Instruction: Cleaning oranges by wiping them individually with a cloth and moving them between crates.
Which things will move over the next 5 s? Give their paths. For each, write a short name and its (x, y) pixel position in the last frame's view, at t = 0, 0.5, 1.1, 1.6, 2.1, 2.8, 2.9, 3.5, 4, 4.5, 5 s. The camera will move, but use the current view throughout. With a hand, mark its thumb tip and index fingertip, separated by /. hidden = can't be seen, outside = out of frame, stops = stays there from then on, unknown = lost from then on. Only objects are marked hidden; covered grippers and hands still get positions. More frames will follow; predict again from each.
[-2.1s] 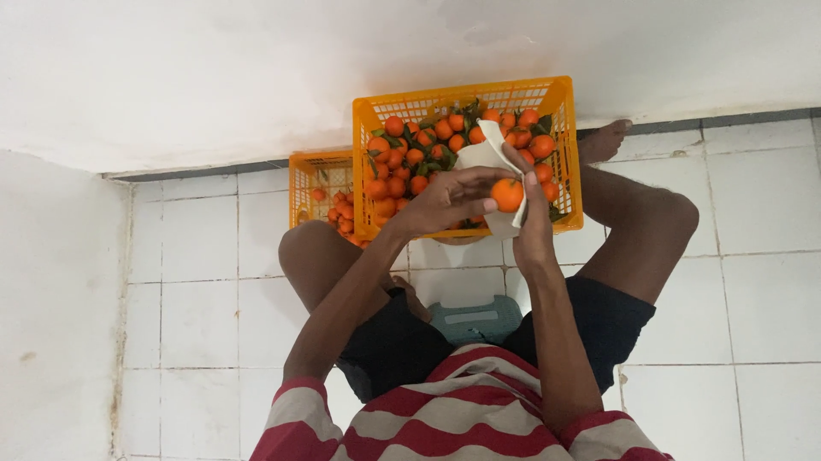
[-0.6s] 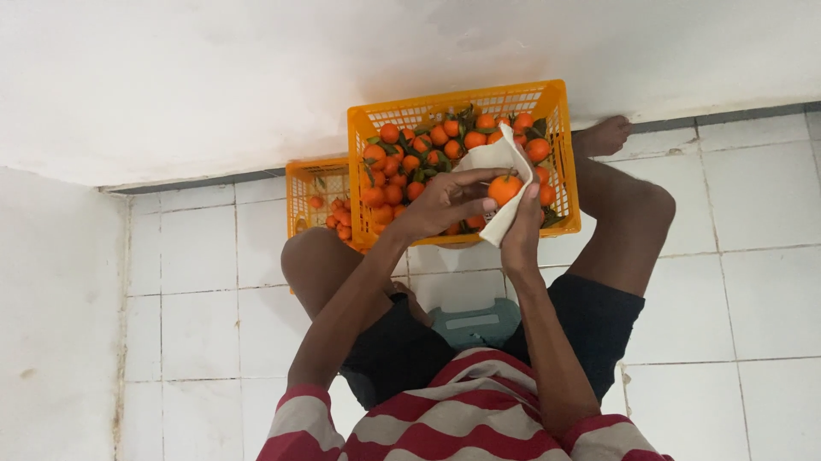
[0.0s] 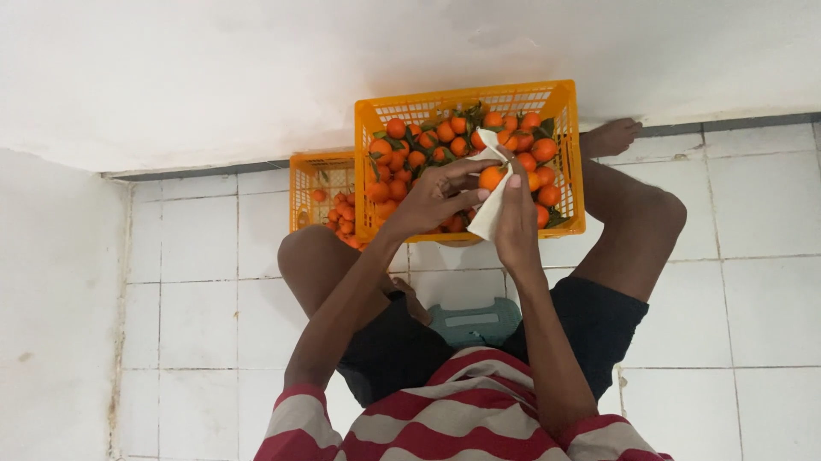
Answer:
white printed cloth: (493, 192) (499, 192) (492, 191) (498, 192) (493, 190) (507, 162) (500, 168) (492, 165) (495, 178) (488, 164) (493, 165)
orange with short stem: (493, 178) (499, 180) (495, 172) (506, 174) (507, 180) (510, 180) (507, 176) (495, 173) (491, 161) (486, 177) (490, 177)
left hand: (486, 195)/(496, 162) (495, 192)/(505, 160) (493, 192)/(497, 155) (498, 191)/(496, 160) (509, 197)/(505, 159) (510, 198)/(509, 163) (503, 193)/(499, 159) (494, 190)/(492, 155) (483, 166)/(483, 144) (488, 184)/(485, 178) (482, 169)/(500, 177)
right hand: (521, 169)/(506, 138) (519, 177)/(512, 152) (512, 173)/(517, 140) (521, 172)/(531, 156) (531, 177)/(500, 167) (538, 177)/(526, 160) (527, 186)/(530, 155) (516, 188)/(519, 151) (489, 193)/(515, 156) (512, 185)/(513, 148) (531, 188)/(509, 147)

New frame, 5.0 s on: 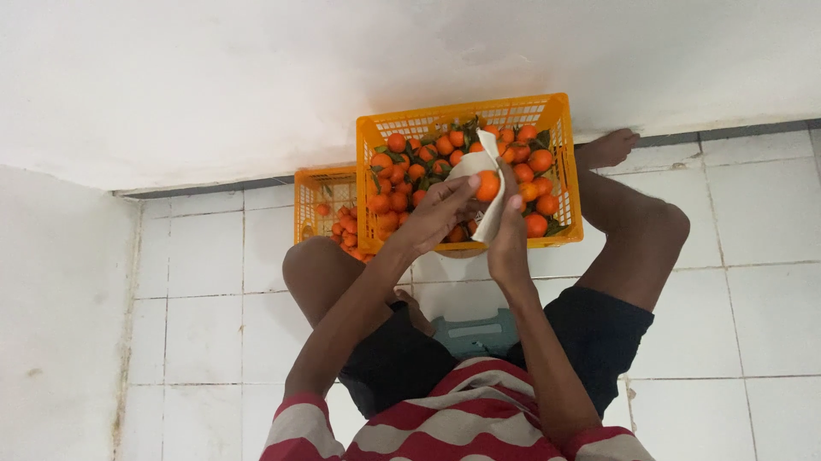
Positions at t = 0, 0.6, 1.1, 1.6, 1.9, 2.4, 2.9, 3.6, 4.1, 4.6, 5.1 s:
white printed cloth: (486, 173) (484, 191) (484, 195) (488, 202) (492, 171) (491, 191) (487, 174) (491, 170) (488, 170) (491, 178) (493, 205)
orange with short stem: (485, 186) (480, 181) (481, 176) (494, 181) (495, 189) (489, 179) (500, 195) (498, 186) (486, 187) (493, 192) (498, 187)
left hand: (477, 177)/(494, 186) (469, 173)/(491, 190) (472, 167)/(490, 172) (494, 196)/(488, 155) (496, 208)/(491, 172) (492, 197)/(482, 170) (500, 215)/(503, 174) (495, 205)/(486, 177) (495, 202)/(484, 170) (495, 210)/(491, 172) (496, 208)/(496, 171)
right hand: (522, 193)/(501, 156) (514, 204)/(502, 162) (520, 189)/(498, 159) (534, 186)/(515, 163) (542, 187)/(522, 154) (518, 193)/(516, 171) (537, 178)/(515, 159) (514, 177)/(521, 150) (511, 189)/(505, 160) (517, 190)/(504, 164) (521, 184)/(506, 172)

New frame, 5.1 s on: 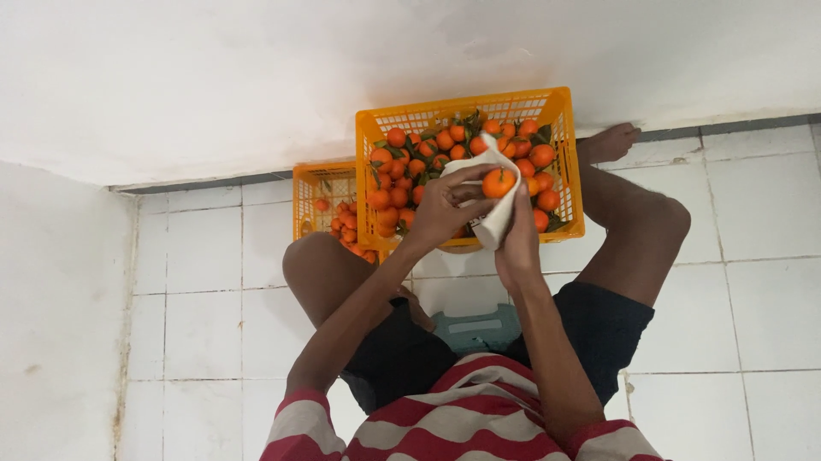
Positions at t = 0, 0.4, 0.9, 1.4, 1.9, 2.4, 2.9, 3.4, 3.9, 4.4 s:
white printed cloth: (494, 201) (497, 180) (494, 206) (485, 196) (490, 176) (477, 176) (480, 176) (484, 187) (483, 203) (478, 199)
orange with short stem: (499, 183) (514, 208) (509, 193) (491, 177) (508, 192) (489, 197) (481, 183) (485, 186) (494, 186) (480, 176)
left hand: (497, 204)/(497, 166) (510, 226)/(512, 187) (507, 218)/(506, 172) (490, 191)/(488, 161) (502, 211)/(508, 170) (486, 216)/(486, 178) (482, 196)/(481, 162) (486, 200)/(487, 164) (479, 206)/(493, 173) (482, 191)/(480, 159)
right hand: (523, 180)/(507, 168) (541, 174)/(505, 165) (532, 184)/(496, 175) (509, 180)/(519, 159) (540, 170)/(530, 143) (522, 171)/(506, 145) (504, 194)/(498, 157) (509, 185)/(502, 151) (509, 191)/(523, 180) (491, 189)/(504, 161)

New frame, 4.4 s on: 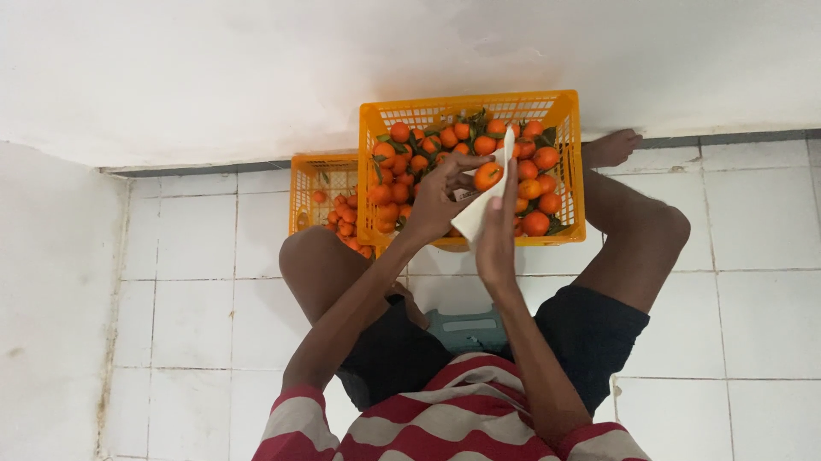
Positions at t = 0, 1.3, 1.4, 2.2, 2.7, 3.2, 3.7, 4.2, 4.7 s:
white printed cloth: (485, 200) (486, 196) (483, 202) (501, 171) (490, 199) (492, 197) (488, 200) (486, 206) (492, 208)
orange with short stem: (488, 177) (483, 179) (484, 175) (503, 188) (491, 185) (493, 183) (498, 184) (502, 185) (507, 188)
left hand: (488, 191)/(488, 159) (494, 188)/(478, 175) (491, 185)/(480, 175) (492, 208)/(495, 182) (493, 197)/(490, 166) (490, 194)/(492, 167) (498, 200)/(492, 166) (504, 203)/(500, 167) (509, 204)/(509, 168)
right hand: (501, 190)/(513, 162) (503, 197)/(510, 159) (501, 199)/(511, 163) (533, 178)/(529, 160) (511, 180)/(516, 160) (507, 192)/(519, 169) (516, 182)/(523, 166) (523, 184)/(494, 176) (531, 182)/(494, 180)

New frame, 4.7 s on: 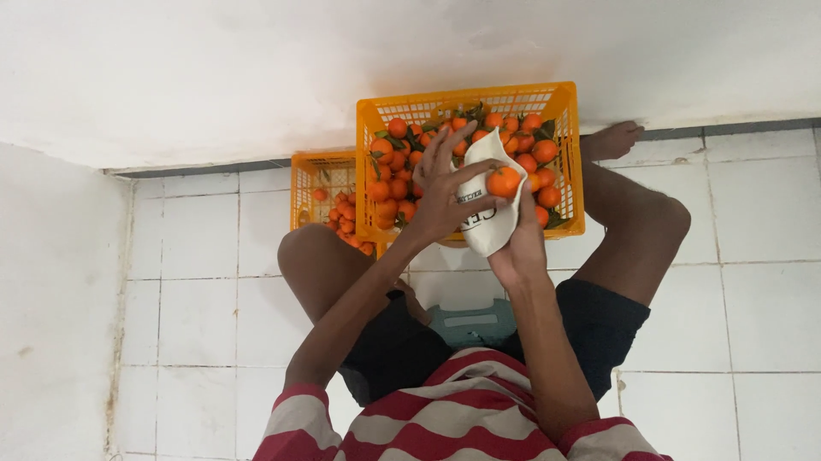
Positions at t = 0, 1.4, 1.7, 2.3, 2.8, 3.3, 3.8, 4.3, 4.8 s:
white printed cloth: (488, 202) (477, 194) (482, 194) (473, 200) (492, 179) (495, 173) (478, 173) (464, 167) (470, 168)
orange with short stem: (503, 182) (475, 165) (478, 166) (477, 169) (395, 154) (308, 191) (337, 228) hidden hidden
left hand: (505, 198)/(504, 161) (478, 184)/(474, 144) (482, 185)/(476, 146) (482, 184)/(473, 148) (403, 165)/(385, 142) (321, 196)/(299, 185) (347, 226)/(331, 223) (355, 229)/(344, 223) (352, 231)/(341, 221)
right hand: (527, 175)/(490, 173) (499, 192)/(496, 154) (512, 187)/(501, 155) (481, 180)/(494, 158) (518, 186)/(543, 153) (471, 192)/(467, 173) (455, 195)/(454, 174) (446, 192)/(445, 174) (450, 193)/(446, 176)

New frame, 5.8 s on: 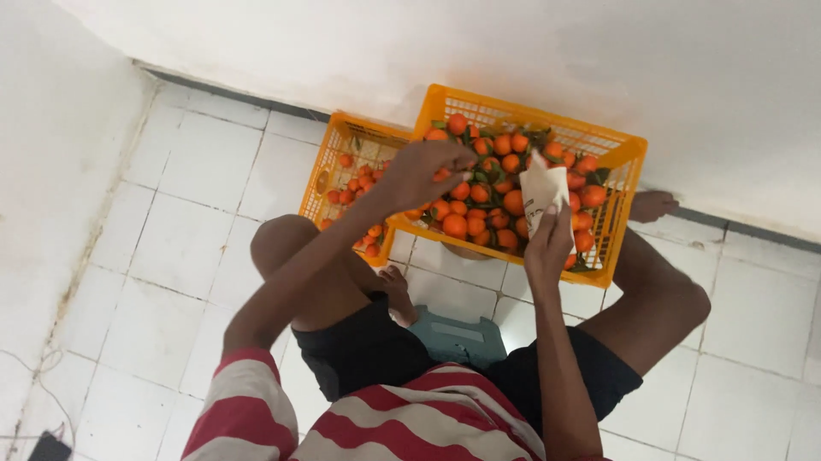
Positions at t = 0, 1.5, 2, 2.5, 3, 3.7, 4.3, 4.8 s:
white printed cloth: (544, 195) (562, 199) (566, 214) (573, 220) (544, 218) (528, 223) (522, 231) (522, 232)
small orange: hidden (519, 184) (524, 180) (522, 178) (534, 184) (531, 191) stops
left hand: (468, 173)/(474, 160) (519, 192)/(524, 170) (525, 187)/(522, 163) (529, 188)/(522, 156) (536, 198)/(535, 162) (539, 206)/(535, 166) (532, 208)/(538, 170) (533, 209)/(539, 171)
right hand: (553, 212)/(555, 196) (586, 210)/(584, 199) (598, 221)/(596, 209) (619, 230)/(599, 215) (579, 215)/(564, 207) (546, 224)/(547, 198) (529, 232)/(521, 215) (543, 229)/(534, 210)

